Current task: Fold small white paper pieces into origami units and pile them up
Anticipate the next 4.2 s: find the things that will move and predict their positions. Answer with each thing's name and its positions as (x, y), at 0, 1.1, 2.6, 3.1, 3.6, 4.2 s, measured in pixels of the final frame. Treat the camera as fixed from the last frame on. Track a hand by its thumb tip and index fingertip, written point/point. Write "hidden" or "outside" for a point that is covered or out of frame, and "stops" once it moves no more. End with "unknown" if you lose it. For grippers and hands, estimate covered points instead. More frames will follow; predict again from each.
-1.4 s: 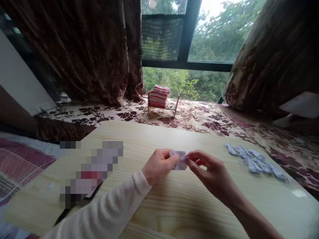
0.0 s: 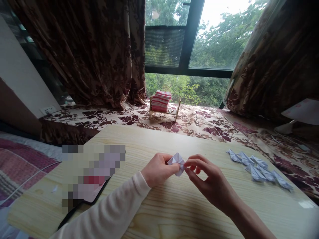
left hand: (181, 167)/(180, 172) (183, 171)/(180, 174) (183, 162)/(178, 168) (184, 160)/(184, 168) (184, 162)/(184, 167) (186, 159)/(186, 164)
right hand: (188, 169)/(185, 169) (187, 170)/(185, 172) (188, 170)/(183, 172) (187, 161)/(186, 171) stops

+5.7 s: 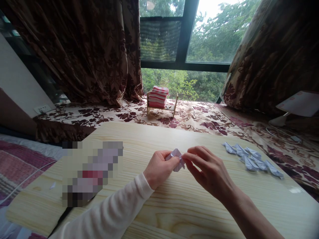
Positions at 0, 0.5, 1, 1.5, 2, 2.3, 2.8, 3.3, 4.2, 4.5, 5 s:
white folded origami paper: (176, 159) (175, 157) (176, 158) (178, 157) (177, 157) (177, 156) (178, 160) (175, 152) (177, 152) (178, 158) (178, 158)
left hand: (183, 159)/(183, 164) (181, 154)/(182, 162) (179, 156)/(178, 164) (181, 155)/(182, 166) (183, 156)/(184, 166) (182, 156)/(183, 162) (186, 160)/(183, 167) (181, 150)/(181, 153) (182, 152)/(182, 155) (182, 160)/(182, 163) (182, 158)/(186, 160)
right hand: (188, 161)/(181, 160) (188, 162)/(181, 161) (185, 160)/(182, 160) (186, 158)/(185, 160) (185, 156)/(185, 159) (185, 156)/(186, 162) (183, 157)/(184, 167) (181, 156)/(180, 166) (181, 157)/(182, 167) (188, 156)/(184, 150) (186, 157)/(185, 158)

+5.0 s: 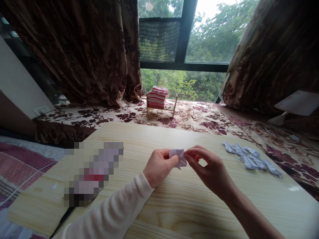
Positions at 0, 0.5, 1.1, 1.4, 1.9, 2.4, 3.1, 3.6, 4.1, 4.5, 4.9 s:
white folded origami paper: (178, 158) (176, 157) (175, 157) (175, 157) (175, 157) (174, 156) (176, 157) (177, 159) (172, 153) (175, 156) (174, 156)
left hand: (182, 158)/(186, 159) (180, 160)/(183, 163) (181, 161)/(180, 165) (179, 162)/(177, 166) (181, 158)/(179, 165) (180, 155)/(181, 159) (180, 158)/(183, 162) (183, 159)/(185, 160) (178, 151)/(180, 155) (183, 156)/(182, 161) (181, 157)/(183, 161)
right hand: (186, 157)/(185, 157) (187, 160)/(183, 160) (186, 160)/(182, 162) (186, 160)/(181, 163) (187, 161)/(180, 162) (189, 156)/(183, 155) (181, 157)/(182, 164) (181, 156)/(183, 164) (186, 153)/(185, 155) (185, 159)/(180, 150) (186, 159)/(179, 155)

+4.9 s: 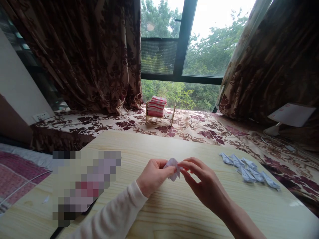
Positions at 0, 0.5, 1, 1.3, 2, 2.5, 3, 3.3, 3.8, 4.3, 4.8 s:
left hand: (179, 169)/(180, 174) (178, 169)/(179, 175) (179, 170)/(181, 175) (178, 171)/(180, 178) (178, 172)/(176, 182) (179, 174)/(176, 185) (180, 175)/(173, 183) (178, 174)/(171, 181) (178, 172)/(174, 180) unknown
right hand: (184, 171)/(177, 167) (184, 173)/(178, 170) (185, 174)/(178, 173) (184, 174)/(178, 174) (184, 173)/(180, 174) (184, 173)/(181, 175) (182, 172)/(180, 175) (183, 173)/(181, 175) (185, 173)/(181, 171) (166, 142)/(149, 132) (177, 168)/(176, 167)

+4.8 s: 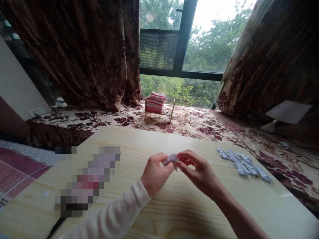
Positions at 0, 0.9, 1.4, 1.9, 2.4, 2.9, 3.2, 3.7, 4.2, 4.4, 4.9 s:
white folded origami paper: (171, 161) (173, 163) (173, 166) (175, 167) (171, 159) (174, 160) (172, 160) (173, 162) (176, 169) (176, 169) (176, 160)
left hand: (175, 162)/(177, 168) (176, 165)/(179, 171) (176, 165)/(178, 172) (181, 165)/(179, 171) (175, 156)/(175, 157) (180, 160)/(179, 163) (179, 162)/(181, 162) (179, 161)/(181, 163) (183, 166)/(183, 175) (183, 166)/(184, 174) (174, 151)/(178, 159)
right hand: (176, 162)/(175, 161) (178, 161)/(178, 166) (179, 159)/(180, 170) (179, 161)/(180, 169) (181, 156)/(181, 167) (181, 160)/(182, 170) (179, 161)/(180, 169) (177, 161)/(179, 169) (178, 161)/(179, 169) (180, 157)/(182, 169) (182, 156)/(182, 166)

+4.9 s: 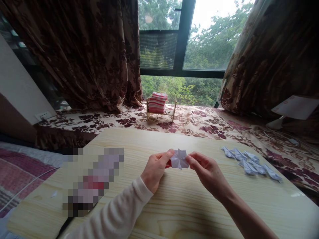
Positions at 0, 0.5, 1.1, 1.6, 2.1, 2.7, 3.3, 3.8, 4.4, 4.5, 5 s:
white folded origami paper: (179, 159) (180, 159) (184, 160) (184, 162) (185, 162) (184, 161) (186, 161) (186, 164) (184, 170) (183, 171) (180, 162)
left hand: (177, 151)/(182, 159) (178, 152)/(178, 166) (182, 162)/(179, 171) (180, 162)/(180, 170) (182, 161)/(182, 167) (190, 170)/(189, 175) (187, 164)/(187, 169) (183, 167)/(184, 172) (189, 169)/(189, 172) (188, 169)/(188, 173) (185, 161)/(186, 163)
right hand: (185, 156)/(186, 166) (186, 156)/(187, 165) (183, 158)/(180, 162) (182, 160)/(180, 166) (183, 160)/(181, 165) (182, 161)/(179, 165) (183, 159)/(180, 165) (182, 162)/(179, 166) (184, 159)/(184, 167) (183, 161)/(183, 168) (188, 154)/(187, 165)

